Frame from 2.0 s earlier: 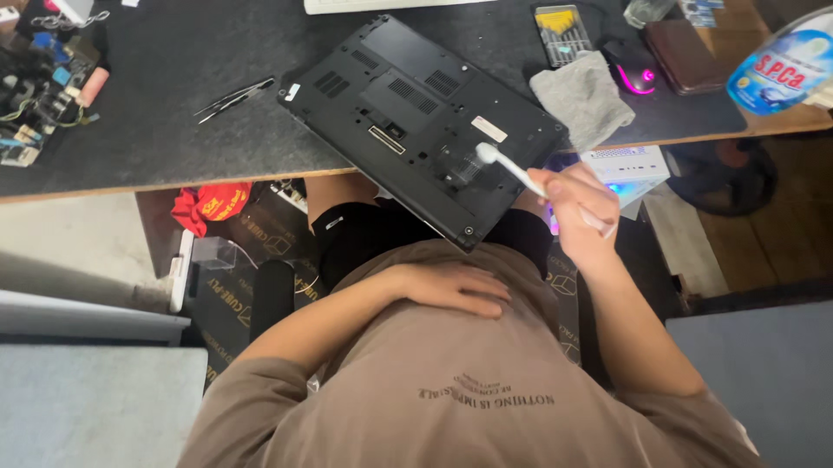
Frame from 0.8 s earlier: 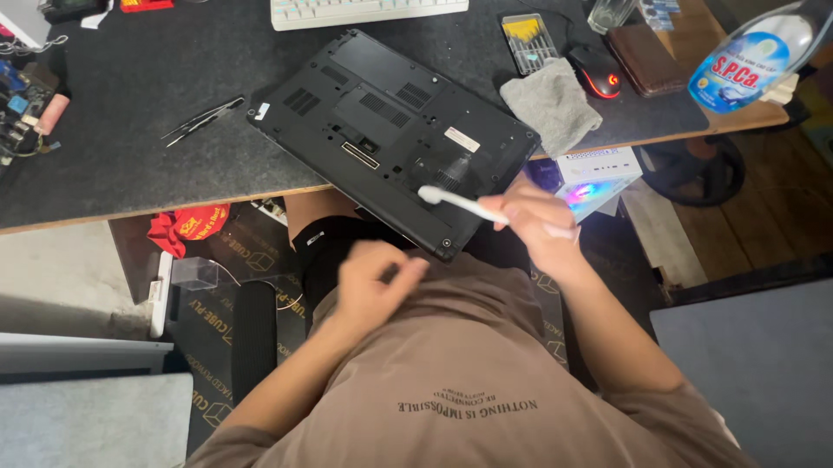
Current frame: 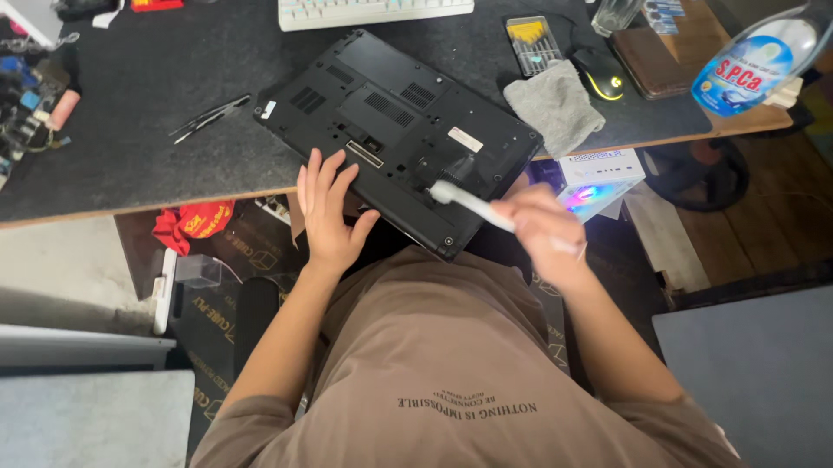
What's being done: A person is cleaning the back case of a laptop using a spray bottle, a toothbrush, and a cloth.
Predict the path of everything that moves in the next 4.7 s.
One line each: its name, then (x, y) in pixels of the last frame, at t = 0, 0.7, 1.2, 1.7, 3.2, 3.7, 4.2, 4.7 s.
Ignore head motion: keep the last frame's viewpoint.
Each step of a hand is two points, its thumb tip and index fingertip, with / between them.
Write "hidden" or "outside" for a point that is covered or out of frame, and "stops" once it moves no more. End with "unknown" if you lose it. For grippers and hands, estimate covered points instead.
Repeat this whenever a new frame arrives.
white toothbrush: (502, 220) (503, 205) (518, 191) (502, 198) (472, 215) (464, 217) (491, 219) (488, 206)
left hand: (384, 221)/(358, 176) (365, 438)/(463, 455) unknown
right hand: (527, 214)/(502, 214) (518, 213)/(498, 204) (526, 207)/(508, 210) (519, 207)/(499, 198) (481, 214)/(464, 209) (476, 219)/(457, 210) (501, 221)/(481, 212) (500, 206)/(480, 198)

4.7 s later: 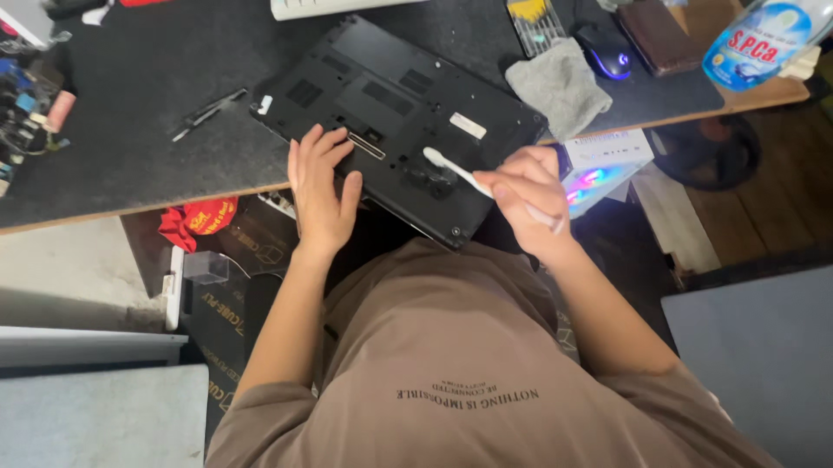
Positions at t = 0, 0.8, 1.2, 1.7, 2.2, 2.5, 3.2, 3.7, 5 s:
white toothbrush: (491, 191) (492, 208) (493, 205) (489, 214) (489, 199) (484, 205) (495, 179) (506, 188) (501, 190)
right hand: (503, 191)/(482, 183) (504, 207)/(490, 208) (505, 204)/(487, 201) (501, 212)/(484, 211) (498, 196)/(482, 196) (493, 201)/(477, 201) (498, 189)/(481, 189) (511, 194)/(492, 193) (511, 185)/(491, 185)

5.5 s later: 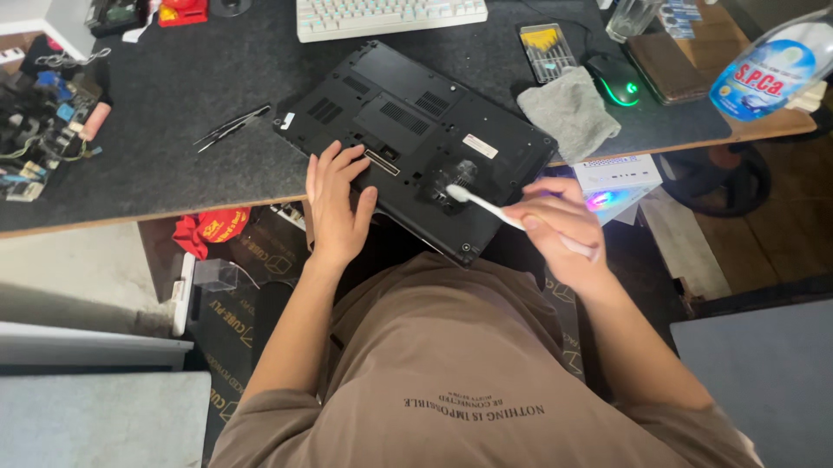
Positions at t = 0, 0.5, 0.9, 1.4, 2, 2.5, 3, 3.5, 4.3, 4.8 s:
white toothbrush: (518, 222) (525, 205) (521, 203) (491, 215) (522, 194) (488, 217) (504, 210) (494, 218) (528, 195) (490, 216)
right hand: (524, 220)/(507, 217) (532, 208)/(515, 207) (532, 204)/(512, 205) (505, 213)/(490, 215) (533, 196)/(516, 203) (503, 213)/(488, 217) (513, 212)/(501, 221) (506, 213)/(496, 221) (527, 215)/(515, 220) (502, 220)/(483, 217)

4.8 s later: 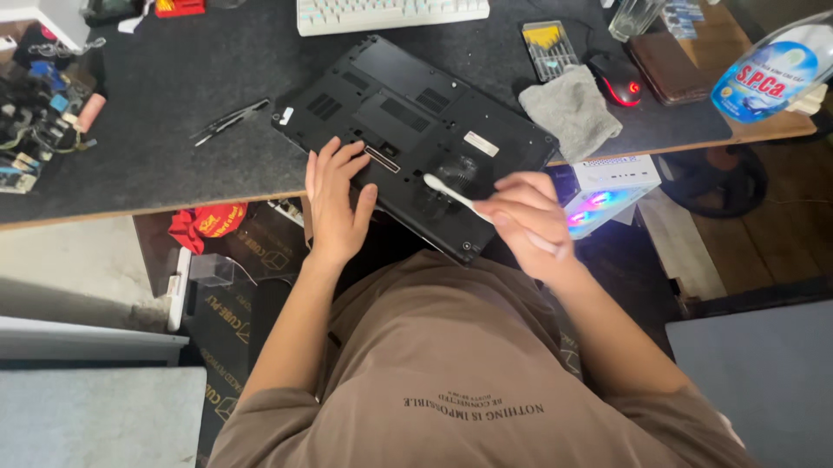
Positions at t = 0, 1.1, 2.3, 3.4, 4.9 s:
white toothbrush: (491, 214) (500, 206) (504, 214) (501, 230) (537, 202)
right hand: (502, 219)/(484, 215) (512, 207)/(493, 202) (514, 215)/(495, 211) (515, 227)/(496, 226) (544, 208)/(521, 206)

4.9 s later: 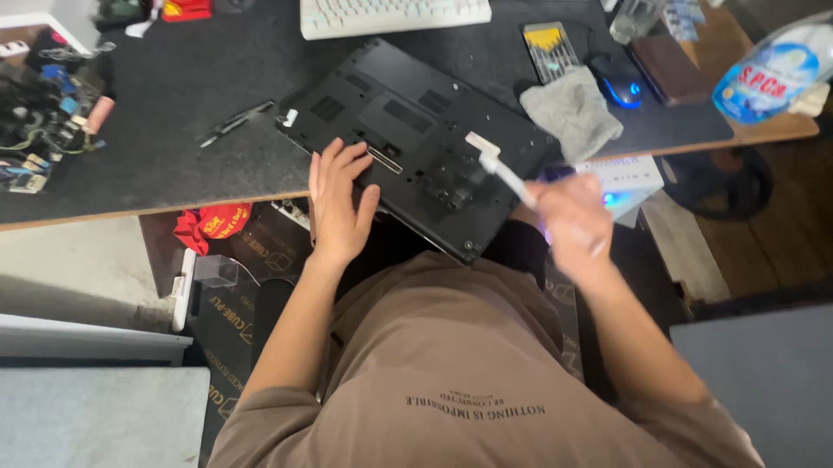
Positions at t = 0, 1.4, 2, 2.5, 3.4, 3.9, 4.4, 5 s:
white toothbrush: (538, 204) (538, 205) (542, 192) (501, 254) (518, 202) (528, 214) (528, 219) (536, 209)
right hand: (544, 211)/(522, 209) (545, 205)/(533, 217) (547, 198)/(530, 209) (514, 245)/(494, 246) (535, 208)/(515, 204) (537, 215)/(517, 208) (536, 214)/(517, 209) (540, 198)/(524, 199)

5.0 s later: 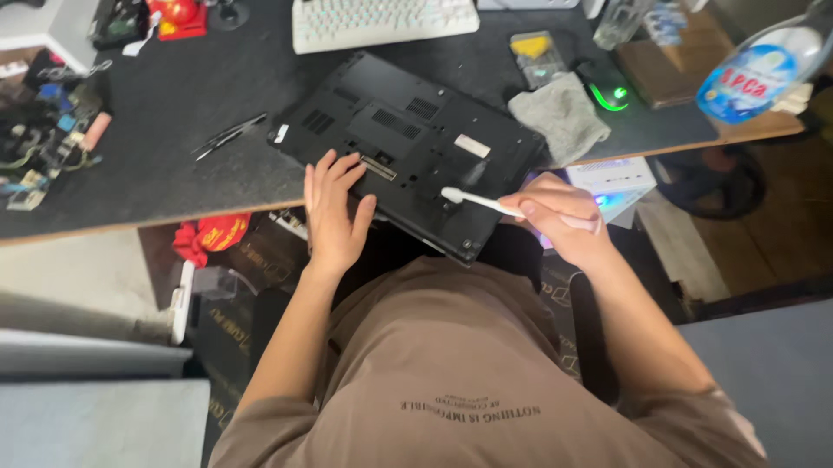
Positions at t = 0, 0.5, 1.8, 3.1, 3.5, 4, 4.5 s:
white toothbrush: (521, 212) (401, 186) (256, 128) stops
left hand: (374, 203)/(364, 176) (403, 197)/(432, 189) (257, 127)/(282, 151) stops
right hand: (524, 201)/(509, 202) (427, 216)/(424, 193) (573, 84)/(580, 62) (584, 88)/(598, 59) (570, 89)/(584, 63) (568, 90)/(590, 64) (573, 88)/(591, 59)

